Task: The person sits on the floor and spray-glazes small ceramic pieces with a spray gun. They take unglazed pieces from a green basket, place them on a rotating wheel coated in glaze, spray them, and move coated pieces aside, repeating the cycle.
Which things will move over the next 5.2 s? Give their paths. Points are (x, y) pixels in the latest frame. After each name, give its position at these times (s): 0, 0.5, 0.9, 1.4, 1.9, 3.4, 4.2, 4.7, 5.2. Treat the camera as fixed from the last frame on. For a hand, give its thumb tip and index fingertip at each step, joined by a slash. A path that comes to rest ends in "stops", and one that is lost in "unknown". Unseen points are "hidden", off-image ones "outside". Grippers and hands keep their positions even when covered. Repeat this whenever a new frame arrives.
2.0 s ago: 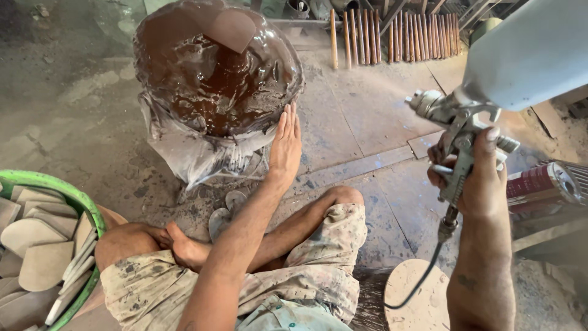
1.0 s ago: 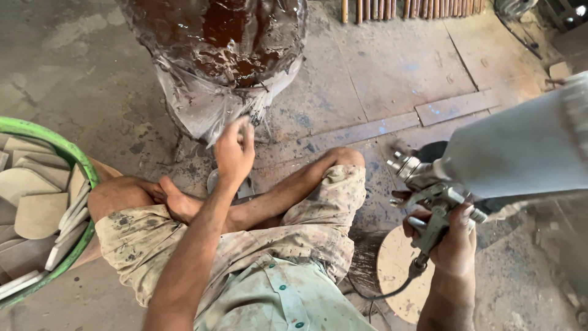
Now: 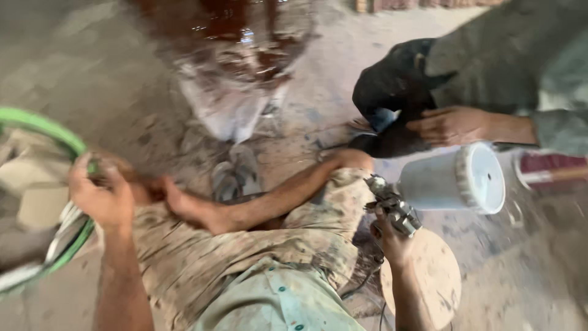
spray gun with plastic cup: (413, 191) (379, 169) (383, 179) (373, 178) (379, 178) (495, 143) (494, 140) (501, 138) (495, 134)
glaze-coated rotating wheel: (230, 28) (230, 28) (230, 28) (230, 28) (230, 28) outside outside outside outside
arch-shaped flat tile: hidden hidden (24, 172) outside outside outside stops
left hand: (108, 164)/(93, 157) outside (62, 183)/(39, 191) (8, 143)/outside outside (190, 67)/(161, 33) (226, 92)/(184, 56) (277, 117)/(257, 73) (222, 103)/(203, 58)
right hand: (381, 211)/(382, 210) (355, 185)/(357, 179) (352, 198)/(351, 199) (349, 198)/(349, 198) (353, 199)/(351, 203) (506, 181)/(440, 170) (511, 164)/(450, 165) (518, 172)/(455, 163) (517, 168)/(447, 155)

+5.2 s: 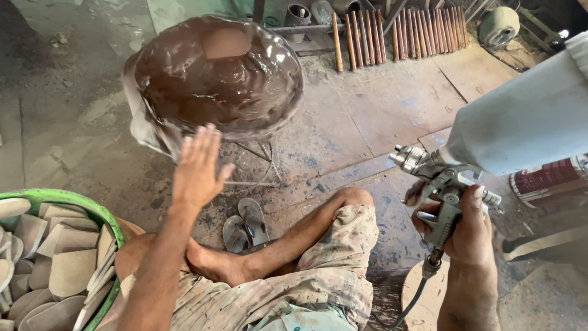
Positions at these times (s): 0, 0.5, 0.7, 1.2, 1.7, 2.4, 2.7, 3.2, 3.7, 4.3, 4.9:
spray gun with plastic cup: (462, 161) (471, 121) (464, 109) (413, 144) (385, 178) (371, 187) (370, 187) (379, 188) (429, 183) (454, 175) (444, 150)
glaze-coated rotating wheel: (215, 77) (220, 81) (220, 79) (231, 92) (231, 92) (231, 92) (231, 92) (231, 92) (223, 83) stops
arch-shaped flat tile: hidden hidden hidden hidden hidden (61, 177) (162, 104) (232, 51) (229, 44) stops
left hand: (234, 163)/(216, 129) (296, 159)/(283, 129) (303, 156)/(289, 126) (223, 206)/(199, 183) (72, 271)/(42, 266) (54, 195)/(49, 190) (151, 127)/(137, 114) (227, 65)/(214, 46) (152, 88)/(140, 81) (194, 139)/(178, 121) (286, 162)/(270, 137)
right hand: (485, 186)/(430, 183) (497, 148)/(445, 154) (493, 127)/(438, 141) (434, 150)/(404, 140) (384, 197)/(379, 199) (376, 210)/(371, 215) (373, 211)/(361, 218) (379, 210)/(361, 212) (434, 205)/(399, 208) (471, 196)/(418, 189) (465, 172)/(418, 182)

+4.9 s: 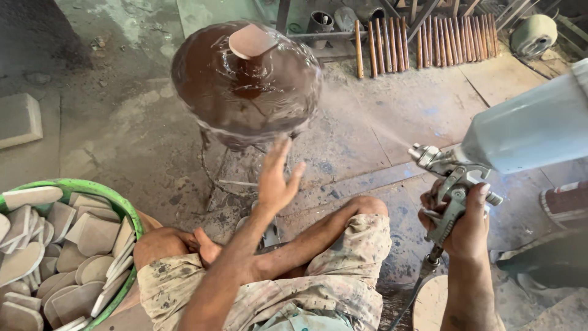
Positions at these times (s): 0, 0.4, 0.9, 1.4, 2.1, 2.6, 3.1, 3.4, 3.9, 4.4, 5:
spray gun with plastic cup: (470, 161) (472, 160) (462, 148) (455, 121) (418, 130) (404, 182) (409, 186) (400, 187) (403, 190) (416, 191) (417, 184)
left hand: (302, 165)/(287, 139) (235, 150)/(207, 125) (259, 163)/(241, 132) (311, 162)/(304, 131) (140, 224)/(100, 212) (94, 277)/(86, 271) (123, 224)/(68, 217) (123, 222)/(68, 218) (104, 234)/(106, 216) (92, 244)/(86, 239) (102, 238)/(90, 228)
right hand: (493, 186)/(439, 194) (499, 180)/(444, 183) (481, 175)/(435, 175) (480, 141)/(432, 149) (425, 153)/(403, 151) (403, 200)/(407, 199) (407, 198)/(403, 202) (399, 202)/(389, 205) (402, 206)/(391, 209) (417, 203)/(401, 201) (418, 199)/(400, 196)

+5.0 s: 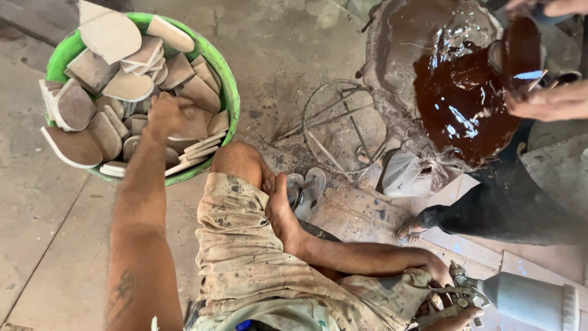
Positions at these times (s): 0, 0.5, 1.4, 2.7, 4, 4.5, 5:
spray gun with plastic cup: (494, 294) (487, 293) (475, 297) (472, 298) (474, 298) (483, 298) (484, 296)
arch-shaped flat tile: (188, 122) (192, 112) (393, 18) (483, 48) stops
arch-shaped flat tile: hidden hidden (393, 48) (422, 66) (275, 174) (288, 281) (324, 213)
left hand: (192, 113)/(188, 97) (200, 116)/(166, 95) (371, 0)/(372, 4) (507, 22)/(442, 17) (287, 123)/(290, 164) (286, 293)/(284, 257) (325, 246)/(311, 195)
right hand: (485, 309)/(462, 286) (482, 311)/(458, 286) (461, 312)/(435, 295) (464, 316)/(431, 294) (465, 319)/(438, 297) (474, 318)/(452, 296) (472, 314)/(452, 292)

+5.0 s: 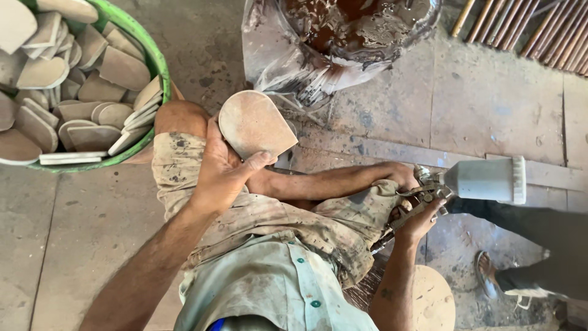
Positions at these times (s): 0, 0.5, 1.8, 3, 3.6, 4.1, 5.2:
spray gun with plastic cup: (450, 184) hidden hidden (563, 225) (576, 244) (575, 216) outside
glaze-coated rotating wheel: (354, 18) (354, 18) (354, 18) outside outside outside outside
arch-shaped flat tile: (256, 127) (157, 136) hidden hidden hidden hidden hidden
left hand: (265, 156)/(240, 113) (139, 144)/(134, 131) (144, 124)/(153, 122) outside (323, 69)/(323, 40) (302, 47)/outside (301, 46)/outside
right hand: (441, 203)/(423, 191) (233, 111)/(212, 115) (215, 97)/(219, 120) (562, 268)/(502, 230) (582, 283)/(512, 241) (580, 257)/(514, 222) outside/(530, 193)

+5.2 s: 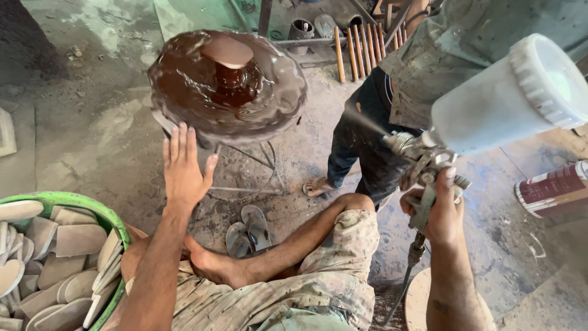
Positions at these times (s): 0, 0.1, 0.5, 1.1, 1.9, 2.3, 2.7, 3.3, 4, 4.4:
spray gun with plastic cup: (441, 147) (436, 144) (426, 139) (399, 105) (378, 190) (374, 192) (371, 193) (372, 194) (369, 202) (369, 200)
glaze-coated rotating wheel: (228, 86) (226, 87) (223, 85) (239, 96) stops
pair of arch-shaped flat tiles: hidden hidden hidden hidden (107, 259) (53, 286) (56, 290) (75, 269) (202, 67) (225, 52)
left hand: (214, 155)/(190, 128) (223, 160)/(201, 132) (272, 170)/(267, 142) (261, 191)/(257, 167) (117, 273)/(102, 272) (53, 307)/(37, 288) (75, 288)/(32, 301) (66, 262)/(48, 274) (182, 63)/(172, 66) (205, 43)/(199, 47)
right hand: (454, 170)/(413, 174) (447, 173)/(407, 176) (447, 164)/(400, 164) (430, 126)/(402, 127) (380, 211)/(380, 209) (375, 210)/(369, 207) (372, 210)/(360, 213) (375, 216)/(368, 223) (372, 221)/(362, 232) (372, 219)/(358, 220)

